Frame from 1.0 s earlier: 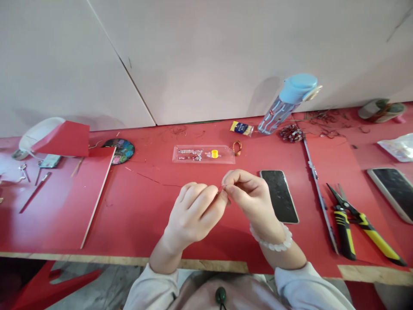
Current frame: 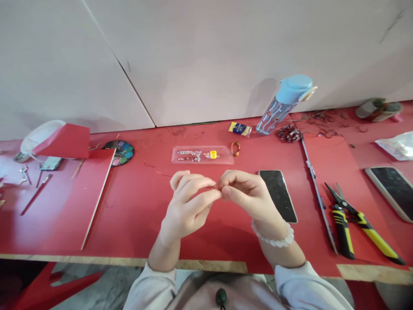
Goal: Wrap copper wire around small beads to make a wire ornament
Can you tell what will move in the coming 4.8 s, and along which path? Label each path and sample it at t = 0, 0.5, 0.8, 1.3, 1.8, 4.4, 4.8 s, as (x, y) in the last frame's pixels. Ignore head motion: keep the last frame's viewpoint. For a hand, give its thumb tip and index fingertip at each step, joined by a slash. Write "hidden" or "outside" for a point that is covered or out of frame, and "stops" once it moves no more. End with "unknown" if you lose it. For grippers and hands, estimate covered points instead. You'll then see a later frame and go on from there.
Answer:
copper wire with small beads: (218, 185) (207, 179) (213, 185) (215, 183) (221, 187) (208, 194) (201, 193)
yellow and black pliers: (351, 219) (351, 219) (351, 219) (351, 219) (351, 219) hidden (229, 188)
left hand: (213, 191)/(219, 194) (207, 180)/(206, 190) (209, 186)/(207, 196) (216, 185)/(211, 192) (222, 185)/(213, 195) (208, 190)/(200, 202) (198, 191)/(190, 205)
right hand: (221, 187)/(223, 194) (214, 182)/(213, 184) (219, 182)/(218, 190) (216, 183)/(220, 191) (225, 190)/(236, 202) unknown

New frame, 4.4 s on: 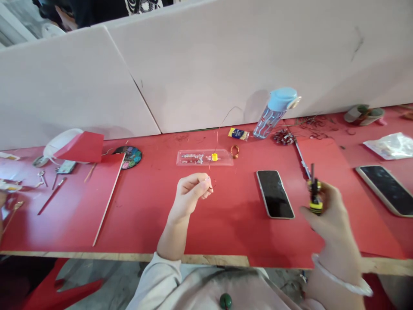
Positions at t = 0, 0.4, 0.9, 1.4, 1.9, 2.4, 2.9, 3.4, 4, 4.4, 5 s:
copper wire with small beads: (210, 187) (204, 185) (210, 184) (214, 185) (215, 185) (212, 184) (209, 181) (197, 177) stops
left hand: (210, 182)/(204, 195) (202, 182)/(195, 198) (210, 180)/(202, 195) (218, 180)/(208, 195) (216, 178)/(213, 194) (215, 178)/(211, 193) (210, 177)/(202, 196) (195, 181)/(201, 183) (198, 178)/(200, 182) (200, 178)/(195, 186) (199, 180)/(196, 185)

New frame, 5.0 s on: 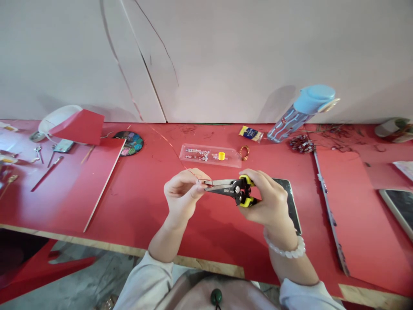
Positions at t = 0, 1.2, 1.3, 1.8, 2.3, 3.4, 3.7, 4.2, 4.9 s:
copper wire with small beads: (203, 181) (205, 181) (205, 181) (206, 181) (203, 179) (211, 180) (219, 187) stops
left hand: (206, 185)/(201, 188) (206, 186)/(204, 185) (205, 186)/(204, 185) (207, 186)/(204, 185) (202, 185)/(203, 184) (214, 180)/(207, 188) (221, 181)/(210, 194) (221, 182)/(210, 195) (222, 183)/(206, 197)
right hand: (244, 195)/(238, 181) (241, 194)/(237, 179) (240, 194)/(237, 178) (240, 196)/(237, 180) (239, 199)/(234, 187) (240, 189)/(233, 171) (245, 190)/(238, 173) (248, 190)/(243, 175) (248, 190)/(244, 177)

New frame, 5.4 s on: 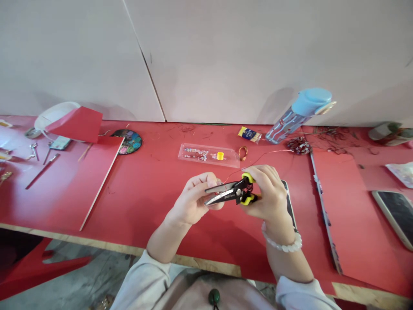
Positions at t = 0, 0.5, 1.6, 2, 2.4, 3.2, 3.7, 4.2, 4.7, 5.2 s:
copper wire with small beads: (219, 186) (217, 184) (217, 184) (218, 186) (218, 186) (218, 188) (219, 188) (212, 190) (212, 194) (206, 199)
yellow and black pliers: (239, 191) (238, 193) (239, 195) (239, 196) (240, 196) (240, 198) (241, 199) (238, 201) (234, 205) (234, 208)
left hand: (216, 179)/(207, 193) (216, 187)/(208, 195) (213, 190)/(206, 198) (218, 192)/(208, 196) (220, 193)/(209, 195) (214, 193)/(209, 199) (213, 191)/(208, 200) (208, 196)/(212, 203) (207, 196)/(211, 206) (201, 201)/(205, 206)
right hand: (244, 190)/(240, 176) (242, 193)/(236, 178) (240, 197)/(236, 179) (243, 196)/(238, 179) (244, 196)/(240, 179) (245, 199)/(239, 181) (245, 199)/(240, 182) (242, 202)/(235, 185) (237, 209)/(230, 192) (235, 210)/(230, 190)

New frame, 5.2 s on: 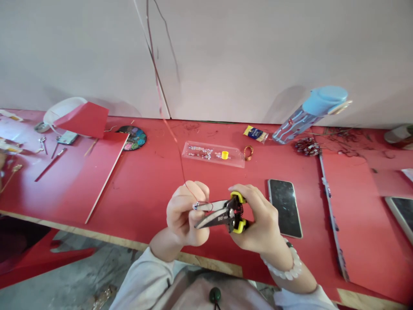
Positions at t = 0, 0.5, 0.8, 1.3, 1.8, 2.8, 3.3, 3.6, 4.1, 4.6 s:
copper wire with small beads: (201, 204) (211, 196) (215, 193) (217, 191) stops
yellow and black pliers: (232, 213) (236, 205) (238, 205) (240, 204) stops
left hand: (195, 207)/(200, 211) (204, 201)/(207, 211) (207, 196)/(207, 209) (211, 196)/(204, 205) (212, 196)/(206, 206) (212, 200)/(208, 205) (211, 196)/(209, 208) stops
right hand: (233, 215)/(228, 194) (238, 207)/(231, 186) (241, 206)/(235, 186) (244, 203)/(237, 185) stops

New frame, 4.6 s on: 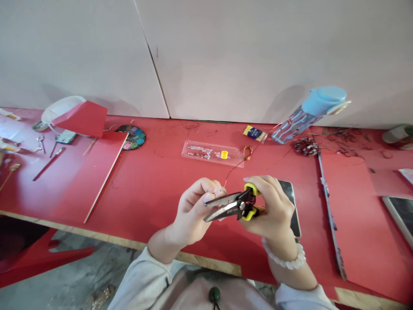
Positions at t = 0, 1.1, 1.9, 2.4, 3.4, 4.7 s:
copper wire with small beads: (221, 191) (209, 194) (201, 196) (204, 192) (200, 195) (207, 189)
yellow and black pliers: (243, 204) (239, 207) (235, 210) (236, 208) (236, 200) (245, 190)
left hand: (214, 193)/(210, 205) (206, 198)/(213, 209) (197, 200)/(205, 209) (200, 199)/(203, 210) (197, 192)/(190, 204) (206, 187)/(204, 185)
right hand: (246, 202)/(240, 184) (244, 208)/(238, 191) (241, 211)/(234, 195) (242, 208)/(236, 190) (242, 203)/(233, 184) (248, 192)/(244, 176)

